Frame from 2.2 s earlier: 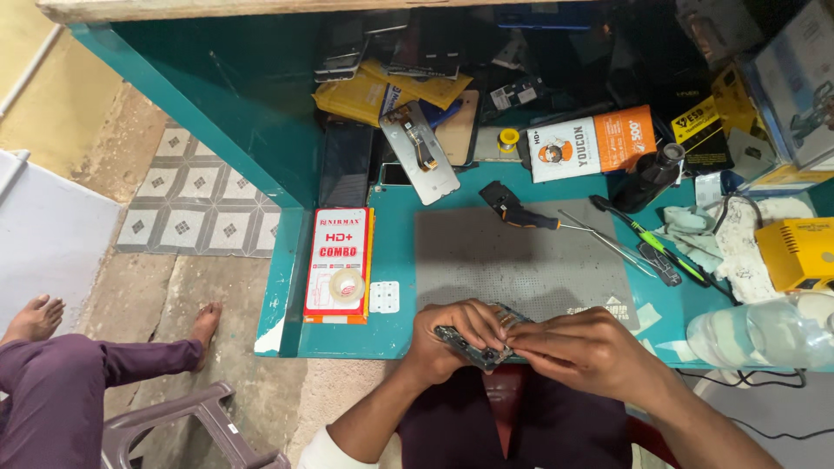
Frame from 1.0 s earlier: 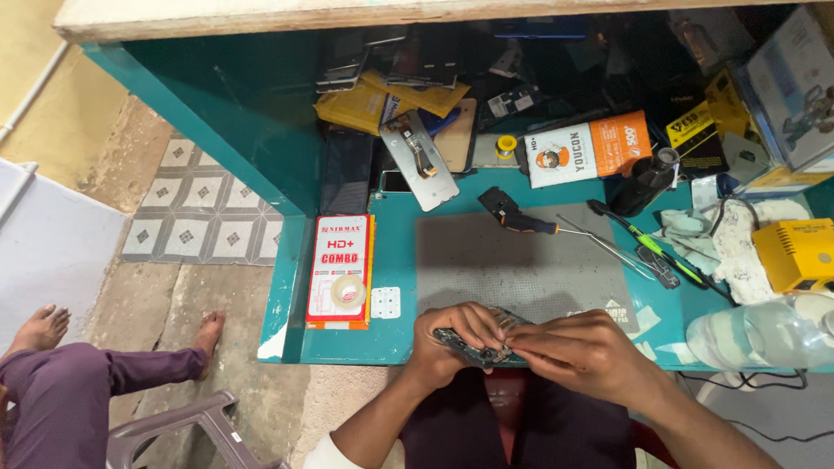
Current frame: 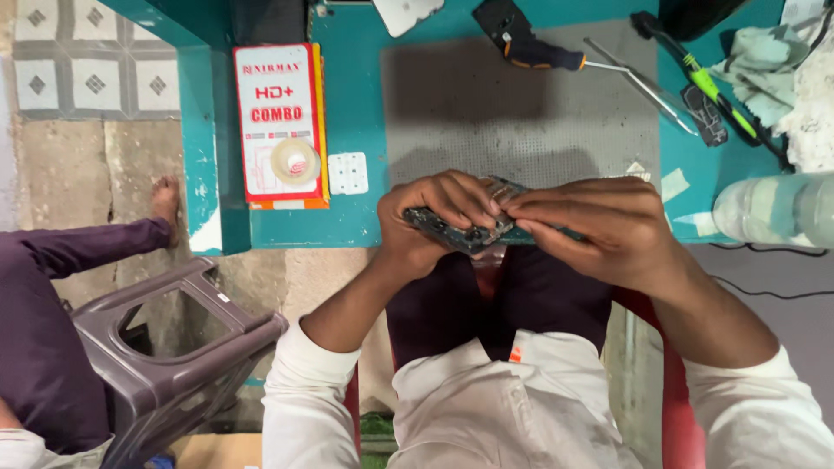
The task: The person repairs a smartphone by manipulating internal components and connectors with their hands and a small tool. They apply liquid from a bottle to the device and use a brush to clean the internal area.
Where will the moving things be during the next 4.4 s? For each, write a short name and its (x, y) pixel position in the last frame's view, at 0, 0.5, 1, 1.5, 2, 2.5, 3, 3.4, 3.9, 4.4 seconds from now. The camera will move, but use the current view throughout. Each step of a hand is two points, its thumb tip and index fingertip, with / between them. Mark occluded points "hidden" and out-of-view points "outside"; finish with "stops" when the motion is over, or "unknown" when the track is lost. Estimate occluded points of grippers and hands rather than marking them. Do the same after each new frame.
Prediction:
opened smartphone: (467, 224) (467, 220) (467, 213) (488, 174) stops
left hand: (484, 240)/(457, 226) (485, 240)/(458, 221) (488, 235)/(463, 214) (522, 199)/(499, 171) (515, 200)/(491, 169) stops
right hand: (531, 227)/(523, 208) (522, 224)/(523, 209) (522, 218)/(522, 203) (549, 189)/(548, 174) (545, 196)/(543, 179) stops

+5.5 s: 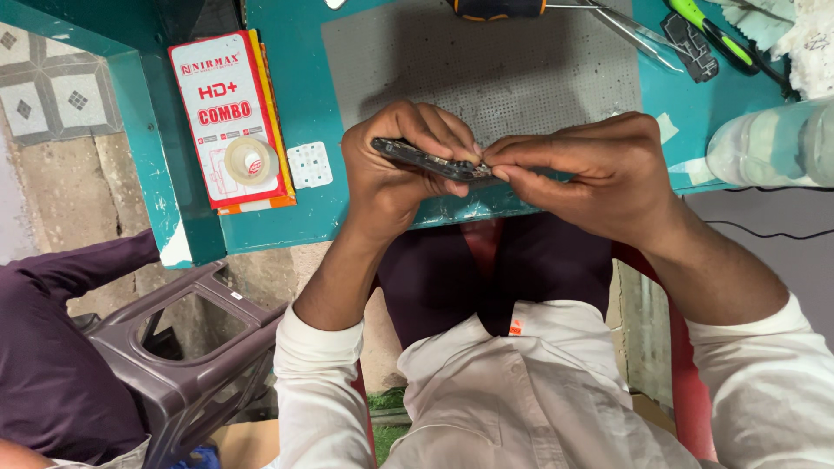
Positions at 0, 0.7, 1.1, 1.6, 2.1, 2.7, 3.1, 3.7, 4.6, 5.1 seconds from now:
opened smartphone: (431, 162) (431, 160) (431, 159) (431, 159) (427, 147) (438, 98) (451, 94) (452, 99) (455, 107) (443, 131)
left hand: (471, 181)/(438, 154) (471, 180)/(438, 153) (471, 180)/(438, 153) (471, 181)/(439, 153) (462, 167)/(429, 143) (394, 109)/(395, 45) (424, 123)/(431, 135) (419, 130)/(422, 160) (425, 138)/(442, 140) (452, 164)/(404, 82)
right hand: (506, 174)/(501, 153) (505, 172)/(499, 151) (504, 172)/(499, 152) (506, 172)/(500, 152) (499, 172)/(493, 142) (482, 144)/(481, 125) (482, 145)/(472, 129) (486, 151)/(496, 149) (483, 162)/(476, 145) (496, 141)/(494, 120)

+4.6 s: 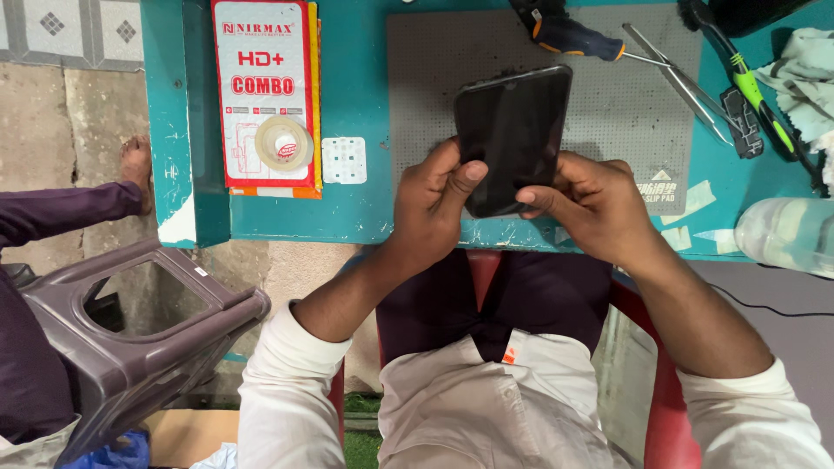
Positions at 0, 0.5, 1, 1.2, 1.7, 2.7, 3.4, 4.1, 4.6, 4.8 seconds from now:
opened smartphone: (512, 138) (501, 161) (451, 134) (454, 129) (468, 132) (471, 135) (465, 134) (452, 134) (437, 133) (433, 133)
orange flex ribbon cable: hidden hidden (472, 145) (463, 147) (475, 153) (477, 158) (473, 157) (461, 151) (444, 144) (441, 144)
left hand: (482, 165)/(491, 167) (510, 199)/(476, 104) (422, 140)/(460, 80) (395, 121)/(476, 85) (409, 133)/(492, 105) (409, 137)/(498, 117) (402, 131)/(497, 116) (417, 125)/(484, 105) (472, 149)/(467, 104) (468, 147)/(464, 103)
right hand: (523, 197)/(518, 178) (546, 182)/(553, 163) (496, 213)/(501, 191) (496, 212)/(497, 197) (496, 216)/(504, 194) (490, 222)/(506, 196) (490, 227)/(510, 191) (515, 216)/(523, 190) (585, 209)/(519, 199) (599, 205)/(517, 198)

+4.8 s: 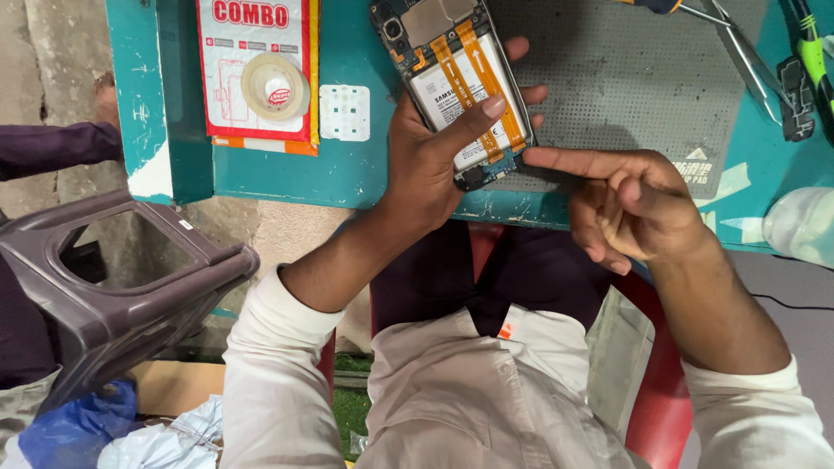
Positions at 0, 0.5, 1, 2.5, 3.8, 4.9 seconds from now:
opened smartphone: (453, 82) (452, 82) (539, 121) (571, 163) (568, 151) (535, 123)
orange flex ribbon cable: (463, 95) (461, 92) (530, 145) (552, 186) (545, 180) (525, 162)
left hand: (496, 100)/(492, 47) (490, 99)/(484, 44) (540, 172)/(545, 124) (550, 207)/(560, 173) (528, 188)/(549, 144) (503, 175)/(547, 114)
right hand: (636, 176)/(538, 164) (641, 196)/(529, 163) (656, 194)/(585, 131) (582, 212)/(598, 164) (546, 200)/(567, 147) (527, 198)/(545, 163)

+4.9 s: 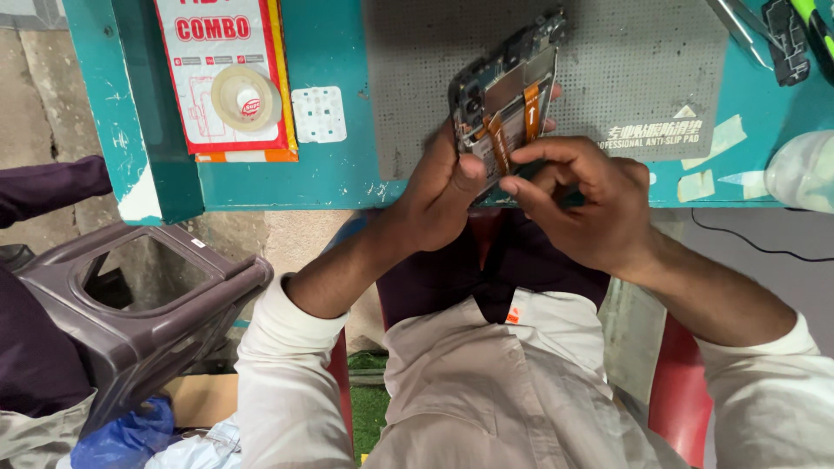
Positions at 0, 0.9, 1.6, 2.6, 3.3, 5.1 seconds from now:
opened smartphone: (506, 109) (490, 100) (427, 90) (441, 96) (450, 98) (464, 91)
orange flex ribbon cable: (500, 150) (539, 181) (527, 198) (528, 211) (504, 228) hidden
left hand: (473, 166)/(517, 98) (442, 162)/(507, 82) (377, 117)/(456, 48) (416, 116)/(470, 65) (432, 106)/(482, 72) (513, 138)/(495, 62)
right hand: (510, 185)/(523, 149) (513, 184)/(544, 139) (508, 196)/(516, 174) (515, 197)/(518, 179) (505, 204)/(509, 184) outside

